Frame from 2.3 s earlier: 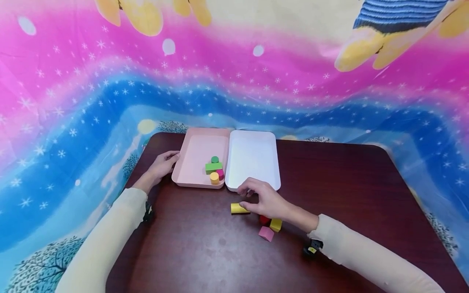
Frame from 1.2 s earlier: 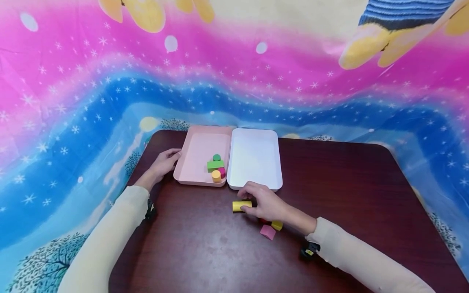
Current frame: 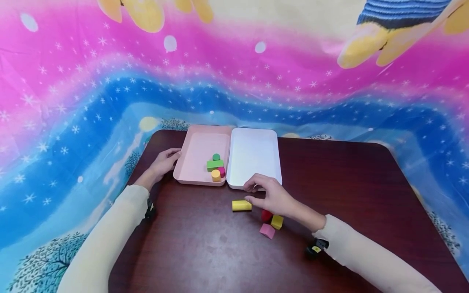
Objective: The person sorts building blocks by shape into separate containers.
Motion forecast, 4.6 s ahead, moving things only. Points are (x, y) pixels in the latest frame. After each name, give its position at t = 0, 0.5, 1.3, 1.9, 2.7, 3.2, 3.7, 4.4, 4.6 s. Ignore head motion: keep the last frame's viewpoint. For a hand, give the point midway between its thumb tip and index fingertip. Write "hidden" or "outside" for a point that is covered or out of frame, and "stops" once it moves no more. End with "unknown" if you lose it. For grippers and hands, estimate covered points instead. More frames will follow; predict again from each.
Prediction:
red cylinder block: (266, 216) (266, 216) (266, 216) (266, 216) (266, 215) (261, 209) (251, 196) (239, 177) (235, 173)
right hand: (247, 197) (260, 204) (265, 212) (266, 215) (266, 217) (261, 210) (252, 196) (241, 177) (237, 171)

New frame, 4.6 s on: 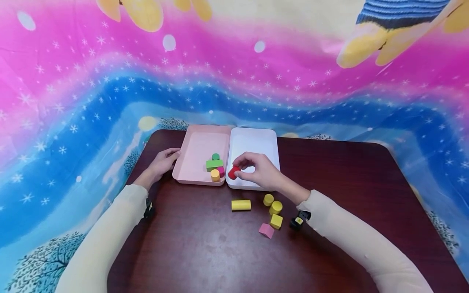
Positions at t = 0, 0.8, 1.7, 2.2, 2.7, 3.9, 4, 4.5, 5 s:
red cylinder block: (234, 173) (225, 159) (209, 156) (209, 164) (207, 168) (205, 177) stops
right hand: (236, 171) (227, 157) (211, 153) (210, 161) (207, 166) (206, 172) (207, 171) (213, 168) (235, 174)

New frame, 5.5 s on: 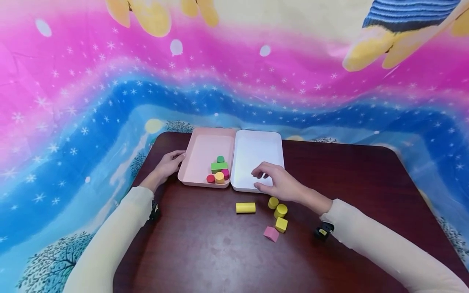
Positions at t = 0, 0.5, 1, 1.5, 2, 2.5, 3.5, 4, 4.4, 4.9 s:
pink triangular block: (272, 234) (272, 234) (272, 234) (272, 234) (272, 234) (272, 234) (270, 233) (269, 234) (262, 232) (260, 230)
right hand: (255, 182) (258, 191) (261, 200) (268, 208) (268, 221) (267, 232) (270, 237) (266, 237) (259, 235) (259, 232)

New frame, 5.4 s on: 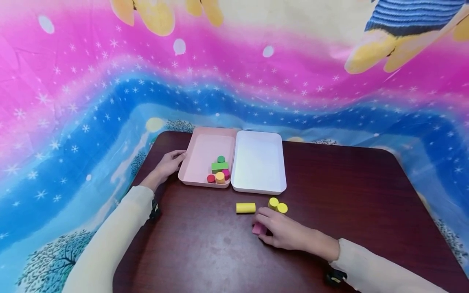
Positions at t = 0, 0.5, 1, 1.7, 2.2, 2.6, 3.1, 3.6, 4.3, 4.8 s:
pink triangular block: (259, 229) (254, 222) (248, 202) (249, 183) (247, 173) (241, 169) (236, 161) (232, 154) (227, 152) (227, 154)
right hand: (259, 232) (254, 225) (251, 206) (252, 185) (250, 175) (244, 171) (239, 162) (235, 155) (230, 152) (229, 154)

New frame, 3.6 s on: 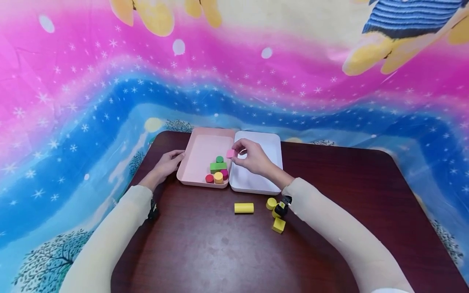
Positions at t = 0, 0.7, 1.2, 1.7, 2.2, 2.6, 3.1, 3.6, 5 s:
right hand: (234, 155) (228, 153) (228, 155) (227, 156) (229, 157) (235, 159) (248, 162) (267, 163) (289, 156)

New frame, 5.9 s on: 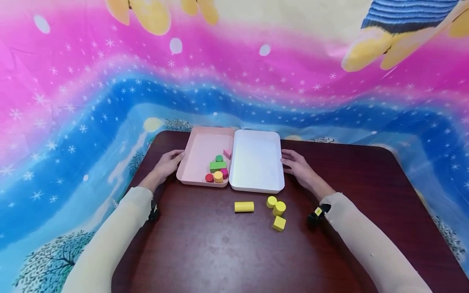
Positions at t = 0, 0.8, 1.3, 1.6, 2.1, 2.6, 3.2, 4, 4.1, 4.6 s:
left hand: (186, 152) (185, 151) (192, 139) (209, 143) (220, 150) (236, 166) (243, 182) (250, 202) (250, 204) (250, 207)

